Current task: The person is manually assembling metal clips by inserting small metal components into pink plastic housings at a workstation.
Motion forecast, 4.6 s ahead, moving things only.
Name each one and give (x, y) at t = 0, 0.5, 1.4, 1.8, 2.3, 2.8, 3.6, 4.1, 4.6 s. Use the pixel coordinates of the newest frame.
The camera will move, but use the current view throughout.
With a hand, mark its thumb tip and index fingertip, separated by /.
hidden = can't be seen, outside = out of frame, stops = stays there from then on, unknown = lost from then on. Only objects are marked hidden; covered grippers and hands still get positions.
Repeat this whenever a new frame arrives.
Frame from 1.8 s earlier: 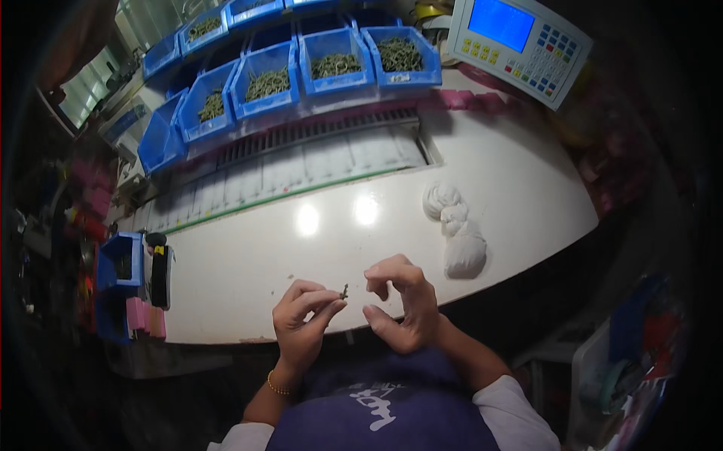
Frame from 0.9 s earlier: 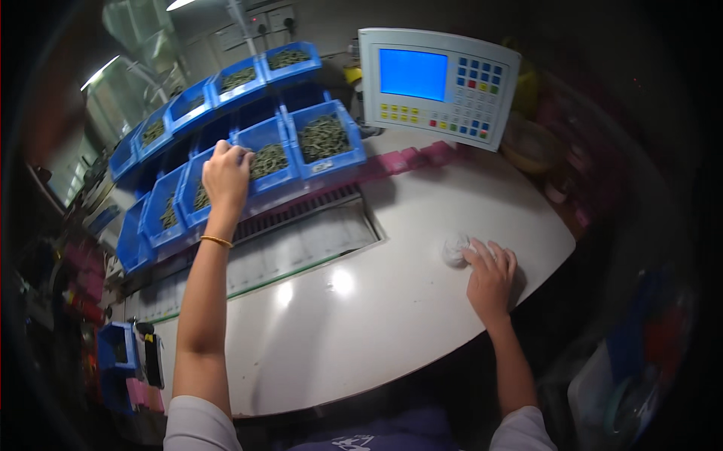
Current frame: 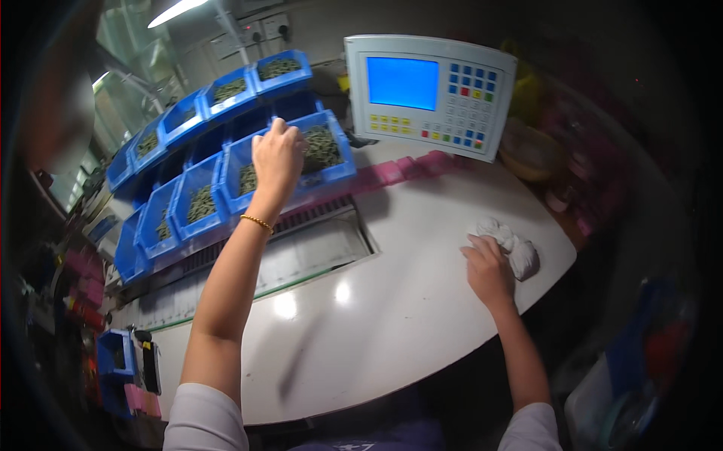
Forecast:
white knotted cloth pouch: (508, 246) (508, 246) (508, 246) (508, 246) (508, 246) (516, 207) (439, 301) stops
row of pink blocks: (371, 179) (378, 177) (388, 215) (303, 323) (245, 316) (231, 321) stops
pink two-part mold with band: (438, 161) (438, 161) (442, 198) (394, 285) (309, 294) (312, 296) (321, 288) (288, 404) (271, 406)
pink two-part mold: (419, 166) (419, 166) (431, 204) (370, 293) (296, 297) stops
thin dark rubber band: hidden hidden hidden hidden hidden hidden hidden (310, 394) (288, 392)
white drawer: hidden hidden hidden hidden (262, 420) (255, 426) (246, 429) (239, 436) (239, 436)
left hand: (300, 139)/(296, 143) (361, 210)/(350, 188) (381, 239)/(356, 213) (290, 350)/(263, 313) (229, 337)/(207, 298) (295, 429)/(292, 424) (322, 435)/(317, 433) (300, 404)/(300, 373) (284, 393)/(286, 384)
right hand: (471, 258)/(465, 250) (453, 187)/(459, 173) (436, 193)/(438, 187) (358, 332)/(356, 287) (287, 318)/(284, 283) (517, 217)/(529, 194) (331, 307)/(315, 253) (316, 421)/(280, 363) (295, 416)/(276, 389)

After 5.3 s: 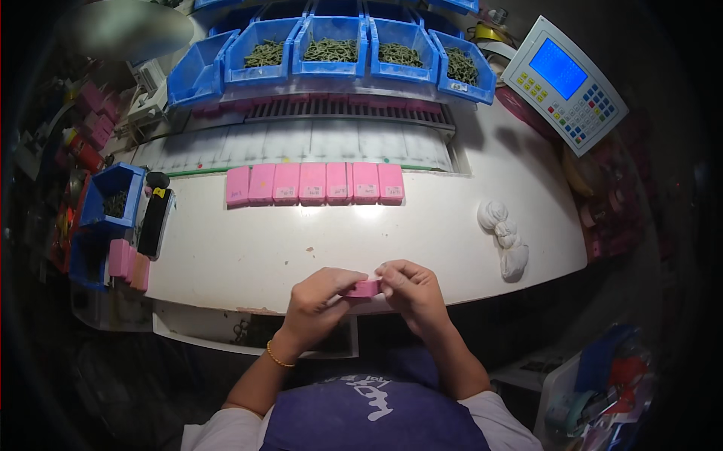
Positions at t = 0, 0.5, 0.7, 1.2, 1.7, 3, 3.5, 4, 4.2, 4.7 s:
white knotted cloth pouch: (505, 238) (505, 238) (505, 238) (505, 238) (505, 238) (505, 238) (505, 238) (498, 222) (476, 223) (382, 259)
pink two-part mold with band: (361, 289) (349, 276) (350, 272) (350, 283) (346, 275) (368, 274) (331, 279) (342, 287) (346, 289) (354, 305)
olive-green loop clip with stem: hidden hidden hidden hidden (332, 277) (384, 228) stops
thin dark rubber band: (378, 282) (416, 249) stops
left hand: (350, 295)/(360, 277) (339, 286)/(351, 264) (346, 286)/(341, 249) (357, 296)/(347, 266) (328, 275)/(314, 250) (357, 279)/(350, 255) (282, 240)/(331, 241) (318, 238)/(356, 247) (322, 244)/(357, 253) (325, 247)/(361, 253)
right hand: (390, 275)/(377, 278) (410, 254)/(420, 245) (357, 289)/(365, 271) (354, 290)/(351, 255) (379, 285)/(375, 252) (383, 260)/(393, 239) (360, 310)/(370, 290) (504, 246)/(507, 216) (479, 258)/(477, 229) (403, 293)/(376, 271)

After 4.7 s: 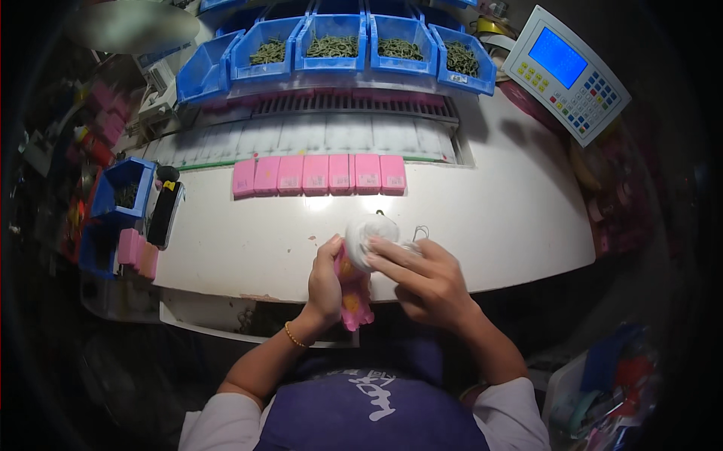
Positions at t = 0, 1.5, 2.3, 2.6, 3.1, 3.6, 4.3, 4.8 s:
white knotted cloth pouch: (382, 245) (487, 244) stops
pink two-part mold with band: (354, 291) (375, 285) (343, 263) (343, 269) (343, 271) (352, 273) (355, 275) (363, 277)
thin dark rubber band: (421, 235) (421, 235) (421, 236) (415, 256) (387, 288) (371, 281) (358, 277) (367, 279)
left hand: (327, 233)/(363, 240) (374, 298)/(370, 278) (348, 277)/(343, 250) (355, 284)/(339, 237) (356, 285)/(334, 246) (340, 281)/(350, 258) (348, 282)/(350, 266) (356, 288)/(356, 270)
right hand: (404, 280)/(375, 256) (378, 293)/(380, 272) (418, 252)/(422, 245) (421, 257)/(417, 268) (391, 290)/(380, 266) (366, 304)/(366, 262) (384, 284)/(372, 276) (375, 280)/(372, 273)

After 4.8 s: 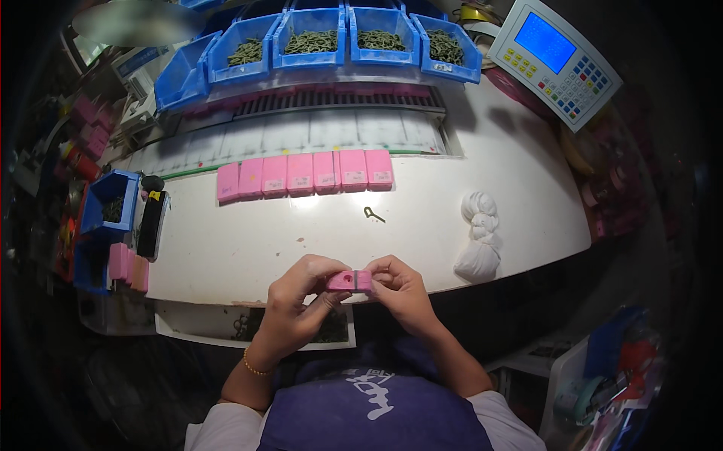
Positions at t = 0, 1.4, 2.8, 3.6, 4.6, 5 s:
pink two-part mold with band: (350, 281) (302, 254) (204, 139) stops
olive-green loop clip with stem: (373, 214) (373, 214) (375, 215) (321, 284) stops
left hand: (346, 290)/(344, 272) (297, 271)/(280, 248) (254, 178)/(243, 165) (331, 288)/(349, 282) (336, 293)/(350, 290) (332, 293)/(347, 291)
right hand: (365, 280)/(362, 272) (572, 106)/(585, 113) (388, 226)/(393, 222) (349, 301)/(350, 290) stops

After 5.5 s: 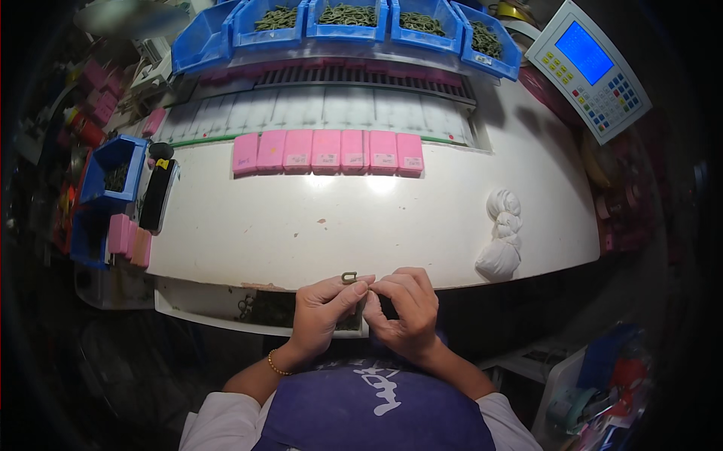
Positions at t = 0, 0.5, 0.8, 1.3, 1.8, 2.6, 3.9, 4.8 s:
pink two-part mold: (410, 154) (410, 154) (410, 154) (411, 155) (407, 246) (378, 277) (388, 264) (359, 274)
olive-green loop clip with stem: (351, 278) (343, 281) (325, 242) (424, 202) stops
left hand: (359, 284)/(370, 279) (351, 287)/(355, 275) (328, 252)/(324, 254) (417, 193)/(403, 176) (382, 276)/(405, 220) (373, 294)/(372, 254) (377, 266)/(380, 227) (336, 258)/(320, 229)
right hand: (371, 293)/(375, 287) (357, 305)/(354, 308) (393, 256)/(398, 246) (319, 340)/(315, 325) (410, 261)/(400, 241) (380, 281)/(364, 250) (388, 272)/(390, 262) (367, 281)/(375, 253)

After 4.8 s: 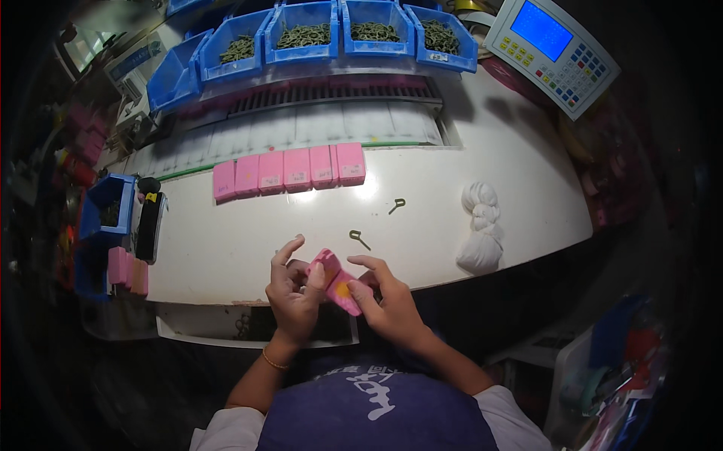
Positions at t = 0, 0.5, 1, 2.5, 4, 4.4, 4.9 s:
white knotted cloth pouch: (481, 228) (481, 228) (437, 247) (472, 232) stops
pink two-part mold: (337, 282) (313, 289) (326, 290) (343, 270) (289, 265) (265, 134) (239, 130)
left hand: (317, 270)/(301, 244) (277, 246)/(328, 239) (305, 248)/(342, 234) (314, 251)/(353, 237) (301, 289)/(285, 252) (277, 139)/(257, 122) (321, 246)/(322, 231)
right hand: (349, 289)/(354, 260) (381, 278)/(390, 264) (435, 273)/(418, 251) (348, 285)/(349, 238) (366, 265)/(369, 253) (374, 249)/(378, 246) (372, 261)/(378, 252)

